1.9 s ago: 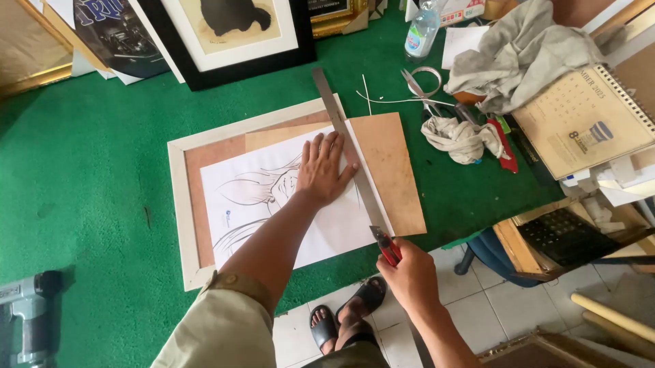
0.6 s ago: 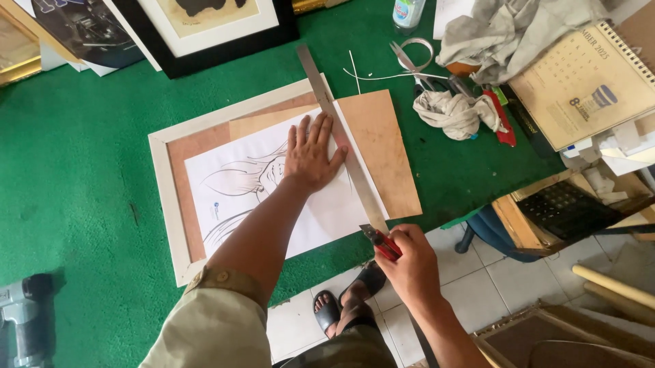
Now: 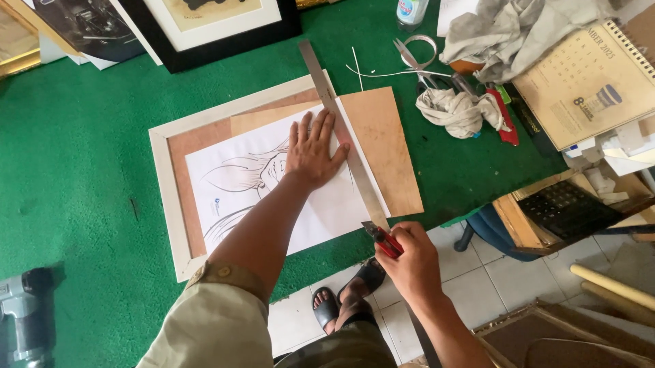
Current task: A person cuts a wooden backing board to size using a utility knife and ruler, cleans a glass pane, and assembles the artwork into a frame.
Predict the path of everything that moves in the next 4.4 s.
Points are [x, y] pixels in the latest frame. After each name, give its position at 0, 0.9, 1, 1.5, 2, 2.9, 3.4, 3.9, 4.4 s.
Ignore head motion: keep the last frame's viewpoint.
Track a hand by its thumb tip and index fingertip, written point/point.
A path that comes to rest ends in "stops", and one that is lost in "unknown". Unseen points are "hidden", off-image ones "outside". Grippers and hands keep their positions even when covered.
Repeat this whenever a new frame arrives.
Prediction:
red utility knife: [385, 240] [407, 231] [427, 208] [346, 104] [340, 107] [360, 157] [411, 162] [381, 145] [374, 153]
long steel ruler: [372, 202] [372, 200] [373, 198] [366, 183] [366, 179] [373, 196] stops
left hand: [348, 142]/[332, 113] [353, 151]/[333, 112] [358, 160]/[335, 114] [358, 164]/[335, 113] stops
right hand: [377, 247]/[391, 242] [393, 233]/[412, 242] [402, 214]/[419, 228] [353, 117]/[350, 92] [348, 116]/[337, 95] [361, 165]/[349, 149] [401, 181]/[412, 183] [375, 171]/[385, 168] [377, 164]/[378, 164]

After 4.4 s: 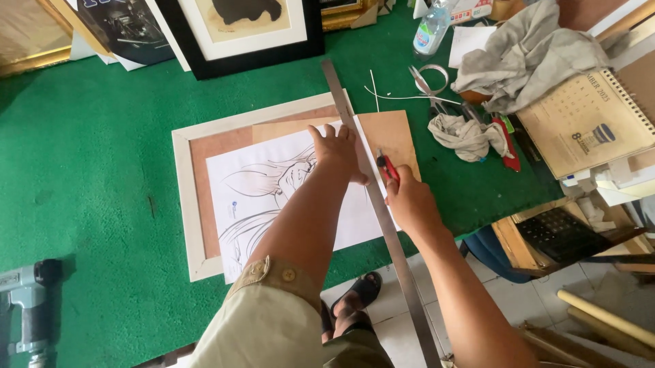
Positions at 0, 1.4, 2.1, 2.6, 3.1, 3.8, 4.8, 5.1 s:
red utility knife: [387, 170] [419, 198] [405, 151] [363, 129] [353, 120] [356, 124] [394, 156] [399, 159]
white paper offcut strip: [378, 172] [378, 172] [392, 174] [380, 184] stops
right hand: [389, 181]/[389, 181] [413, 207]/[424, 217] [406, 174]/[411, 174] [370, 140]/[365, 118] [363, 128]/[354, 114] [366, 130]/[356, 117] [383, 182]/[399, 174] [382, 185]/[403, 180]

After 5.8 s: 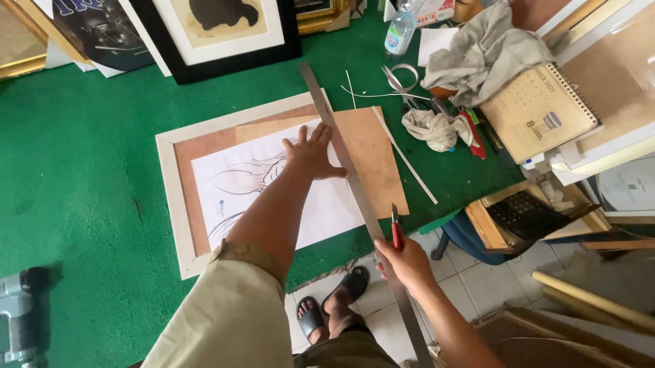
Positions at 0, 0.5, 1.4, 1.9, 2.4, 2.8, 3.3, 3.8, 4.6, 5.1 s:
red utility knife: [397, 231] [404, 198] [398, 198] [397, 198] [410, 209] [406, 211] [406, 210] [406, 208] [415, 185] [411, 182]
long steel ruler: [367, 214] [380, 201] [373, 202] [368, 201] [368, 198] [363, 204] [349, 196] [343, 187] [364, 172] [370, 176]
portrait sketch on white paper: [274, 191] [277, 193] [282, 198] [256, 177] [257, 188] [263, 202] [261, 200] [263, 201] [268, 207] [260, 206]
thin wooden board: [365, 164] [365, 164] [365, 164] [365, 164] [365, 164] [365, 164] [365, 164] [365, 164] [346, 152] [341, 157]
left hand: [350, 174]/[329, 130] [300, 215]/[307, 178] [250, 155]/[237, 139] [211, 198]/[197, 196] [291, 216]/[253, 193] [324, 214]/[284, 196] [304, 149]/[267, 130] [297, 152]/[264, 134] [397, 239]/[383, 200] [358, 211]/[374, 198]
right hand: [372, 242]/[379, 253] [381, 210]/[390, 219] [373, 212]/[386, 223] [372, 213]/[382, 226] [392, 223]/[399, 229] [394, 224]/[394, 230] [393, 220]/[396, 226] [394, 221]/[397, 227] [400, 196]/[407, 205] [396, 195]/[404, 204]

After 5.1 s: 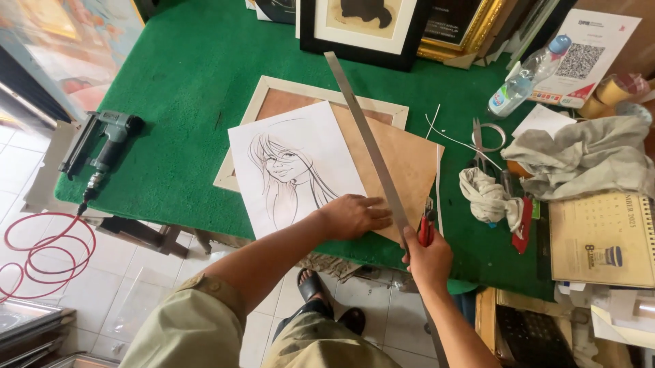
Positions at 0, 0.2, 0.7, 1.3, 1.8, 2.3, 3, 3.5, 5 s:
red utility knife: [426, 226] [425, 228] [413, 230] [402, 233] [389, 238] [371, 245] [361, 250] [348, 256] [348, 254]
long steel ruler: [393, 199] [390, 196] [375, 190] [370, 196] [360, 201] [347, 196] [348, 187] [347, 192] [347, 202]
portrait sketch on white paper: [297, 172] [296, 173] [296, 140] [303, 159] [299, 153] stops
left hand: [367, 223]/[388, 222] [372, 226]/[386, 226] [354, 220]/[374, 221] [336, 185]/[316, 159] [327, 180]/[309, 153] [326, 167]/[310, 147] [337, 136]/[337, 109] [340, 140]/[334, 108] [341, 144]/[336, 109]
right hand: [405, 228]/[407, 241] [403, 230]/[409, 243] [393, 230]/[395, 244] [384, 235]/[384, 244] [373, 241]/[372, 248] [353, 243]/[353, 248] [350, 251]/[358, 256] [344, 256]/[352, 264] [345, 257]/[353, 263]

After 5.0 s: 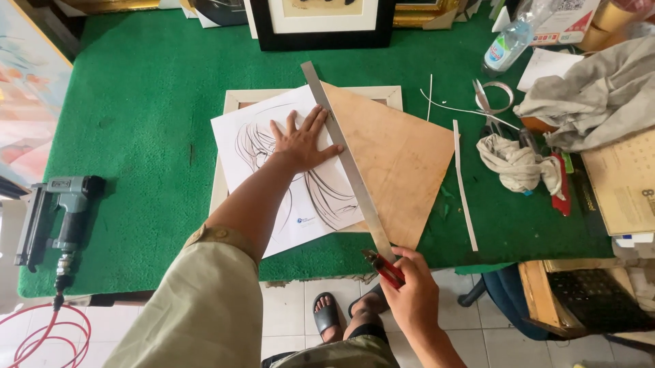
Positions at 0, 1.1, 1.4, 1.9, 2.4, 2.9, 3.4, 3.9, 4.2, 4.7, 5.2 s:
red utility knife: [386, 269] [422, 243] [404, 179] [347, 86] [369, 201] [369, 231] [369, 232] [368, 233] [368, 233] [369, 234] [394, 145]
long steel ruler: [368, 211] [368, 207] [364, 193] [355, 172] [360, 188] [369, 206] [366, 204] [364, 203] [365, 204] [365, 205] [363, 195]
left hand: [344, 147]/[326, 108] [349, 164]/[326, 106] [349, 162]/[325, 106] [348, 154]/[324, 103] [349, 158]/[324, 108] [351, 162]/[325, 112] stops
right hand: [383, 272]/[395, 278] [407, 249]/[426, 261] [390, 192]/[398, 190] [349, 105]/[350, 78] [359, 213]/[375, 198] [377, 249]/[370, 216] [375, 249]/[371, 218] [374, 248]/[372, 218] [371, 248]/[371, 217] [374, 249]/[371, 218] [387, 159]/[390, 143]

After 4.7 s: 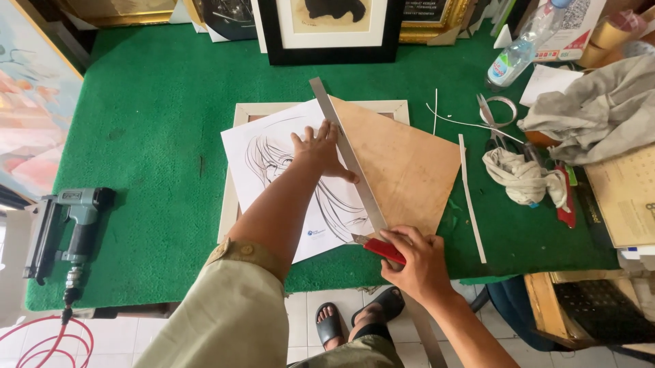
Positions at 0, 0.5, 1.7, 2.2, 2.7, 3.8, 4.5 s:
red utility knife: [381, 247] [406, 160] [335, 99] [344, 124] [361, 160] [395, 234] [392, 159]
long steel ruler: [377, 219] [374, 208] [365, 188] [372, 202] [380, 218] [388, 238] [379, 216]
right hand: [386, 262]/[383, 231] [400, 174]/[402, 158] [339, 106]/[335, 96] [354, 130]/[345, 118] [368, 168]/[358, 158] [409, 253]/[397, 225] [397, 173]/[392, 145]

